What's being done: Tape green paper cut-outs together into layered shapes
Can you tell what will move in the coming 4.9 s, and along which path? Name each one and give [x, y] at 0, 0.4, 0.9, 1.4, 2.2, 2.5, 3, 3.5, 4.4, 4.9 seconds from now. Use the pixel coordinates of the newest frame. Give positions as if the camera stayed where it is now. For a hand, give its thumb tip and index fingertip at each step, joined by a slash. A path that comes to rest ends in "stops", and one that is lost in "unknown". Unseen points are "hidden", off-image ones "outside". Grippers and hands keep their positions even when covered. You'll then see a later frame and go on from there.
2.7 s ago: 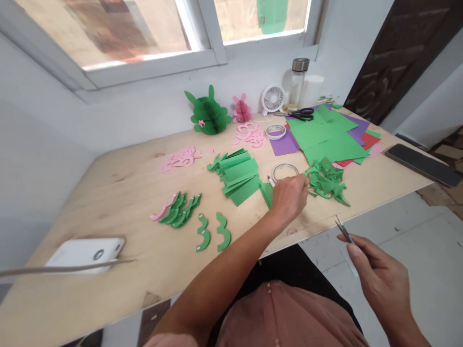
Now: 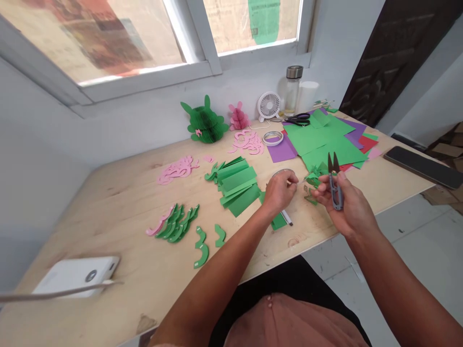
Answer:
blue-handled thread snips: [335, 183] [330, 174] [332, 172] [331, 172] [318, 167] [310, 166] [316, 163] [313, 165] [298, 174] [296, 173]
thin white tape roll: [286, 178] [286, 178] [286, 178] [286, 178] [283, 173] [283, 173] [282, 174] [283, 176] [277, 170] [276, 170]
left hand: [293, 185]/[298, 185] [291, 186]/[296, 185] [291, 188]/[297, 187] [292, 187]/[296, 188] [291, 179]/[287, 178] [291, 179]/[287, 178] [289, 180]/[287, 180] [291, 183]/[289, 182] [280, 174]/[277, 173] [279, 172]/[276, 172]
right hand: [339, 171]/[323, 179] [336, 162]/[321, 170] [338, 161]/[324, 168] [338, 159]/[323, 167] [301, 172]/[305, 169] [295, 173]/[301, 173] [304, 168]/[309, 172] [301, 167]/[311, 178] [296, 181]/[294, 182] [297, 184]/[291, 180]

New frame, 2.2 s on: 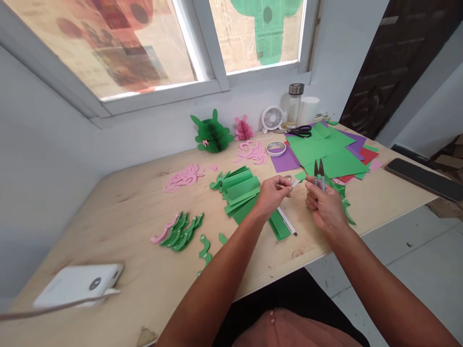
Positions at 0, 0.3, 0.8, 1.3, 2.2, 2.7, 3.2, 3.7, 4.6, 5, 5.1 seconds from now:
blue-handled thread snips: [320, 177] [313, 176] [319, 174] [316, 176] [301, 184] [298, 183] [300, 180] [296, 182] [294, 182] [310, 167] [320, 164]
thin white tape roll: [286, 183] [286, 182] [285, 184] [286, 186] [280, 181] [279, 180] [279, 179] [277, 180] [277, 174] [275, 172] [278, 175]
left hand: [294, 189]/[291, 188] [294, 189]/[291, 188] [293, 190]/[290, 190] [294, 193]/[292, 192] [284, 184]/[280, 183] [283, 182]/[279, 182] [282, 182]/[279, 182] [282, 183]/[278, 183] [281, 176]/[276, 176] [278, 177]/[277, 177] [283, 184]/[286, 182]
right hand: [304, 182]/[307, 179] [298, 183]/[304, 183] [307, 179]/[311, 182] [304, 178]/[313, 188] [299, 191]/[297, 192] [300, 194]/[293, 189] [299, 191]/[297, 191] [296, 192]/[293, 191] [295, 192]/[295, 192] [299, 177]/[307, 180] [305, 174]/[317, 177]

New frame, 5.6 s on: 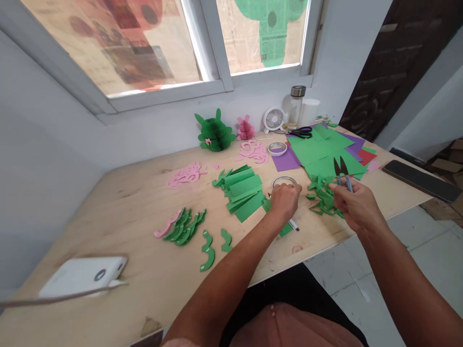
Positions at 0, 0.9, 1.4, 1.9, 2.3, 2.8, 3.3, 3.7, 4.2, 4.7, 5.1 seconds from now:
blue-handled thread snips: [344, 175] [340, 189] [341, 187] [318, 205] [285, 237] [263, 250] [256, 263] [251, 271] [247, 277] stops
small piece of white tape: hidden hidden [299, 196] [289, 221] [259, 241] [237, 247] [220, 260] [221, 268] [203, 275] hidden hidden
left hand: [294, 195]/[301, 197] [295, 194]/[301, 192] [291, 206]/[302, 202] [287, 224]/[294, 221] [259, 245]/[261, 241] [235, 251]/[238, 245] [216, 267]/[222, 262] [218, 271]/[224, 267] [200, 281]/[205, 273] [206, 266]/[208, 255] [199, 268]/[201, 254]
right hand: [326, 184]/[341, 189] [328, 196]/[333, 199] [330, 193]/[329, 189] [310, 213]/[305, 212] [282, 243]/[281, 234] [264, 254]/[261, 242] [258, 268]/[254, 253] [253, 276]/[250, 261] [248, 282]/[245, 268] stops

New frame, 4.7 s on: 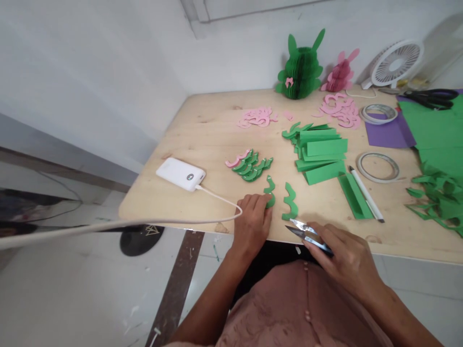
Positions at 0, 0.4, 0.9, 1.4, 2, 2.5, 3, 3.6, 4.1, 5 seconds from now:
blue-handled thread snips: [310, 236] [310, 235] [307, 234] [306, 234] [305, 236] [304, 234] [304, 235] [305, 235] [314, 230] [320, 219]
left hand: [268, 208]/[272, 200] [263, 206]/[268, 197] [266, 208]/[271, 202] [283, 221]/[288, 220] [284, 222]/[286, 225] [287, 224]/[292, 225] [288, 222]/[292, 227] [289, 222]/[290, 229] [283, 221]/[288, 227] [274, 222]/[276, 224]
right hand: [310, 241]/[308, 228] [309, 240]/[307, 227] [309, 238]/[306, 225] [307, 238]/[305, 225] [305, 239]/[305, 226] [305, 239]/[304, 225] [304, 239]/[304, 225] [304, 239]/[305, 226] [314, 234]/[314, 223] [319, 223]/[322, 211]

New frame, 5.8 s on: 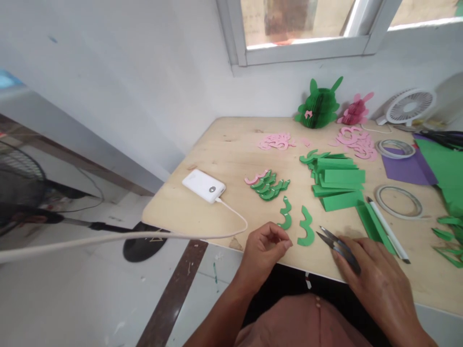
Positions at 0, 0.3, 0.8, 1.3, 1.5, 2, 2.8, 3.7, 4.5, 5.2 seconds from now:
blue-handled thread snips: [339, 248] [339, 248] [348, 252] stops
small piece of white tape: hidden [292, 239] [300, 237] [304, 236] [305, 238] [307, 240] [305, 241] [301, 243] stops
left hand: [293, 243]/[287, 243] [294, 238]/[286, 237] [301, 242]/[295, 239] [305, 243]/[301, 239] [305, 245]/[301, 240] [303, 244]/[299, 239] [283, 232]/[286, 225] [281, 227]/[286, 224] [278, 226]/[284, 222] [283, 226]/[286, 219]
right hand: [337, 255]/[340, 239] [339, 253]/[341, 237] [309, 247]/[303, 242] [306, 241]/[303, 243] [306, 240]/[305, 248] [308, 244]/[308, 250] [309, 244]/[308, 252] [304, 246]/[304, 253] [302, 248]/[303, 257] [304, 249]/[304, 258]

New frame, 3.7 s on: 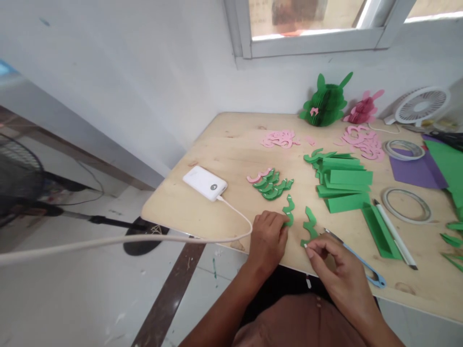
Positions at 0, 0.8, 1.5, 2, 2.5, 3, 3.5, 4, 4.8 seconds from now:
wavy green paper cut-out: [289, 212] [289, 212] [289, 212] [293, 214] [302, 222] [312, 226] [313, 227] [311, 229] [307, 225]
left hand: [284, 228]/[290, 225] [281, 227]/[287, 223] [286, 227]/[290, 220] [280, 223]/[286, 217] [285, 232]/[292, 225] [292, 242]/[302, 236] [295, 239]/[297, 239] [304, 241]/[298, 238] [299, 231]/[289, 226]
right hand: [308, 249]/[308, 256] [306, 250]/[307, 260] [308, 252]/[308, 262] [308, 251]/[307, 258] [302, 243]/[301, 246] [302, 244]/[301, 247] [305, 248]/[304, 251] [308, 247]/[305, 251] [310, 245]/[306, 251]

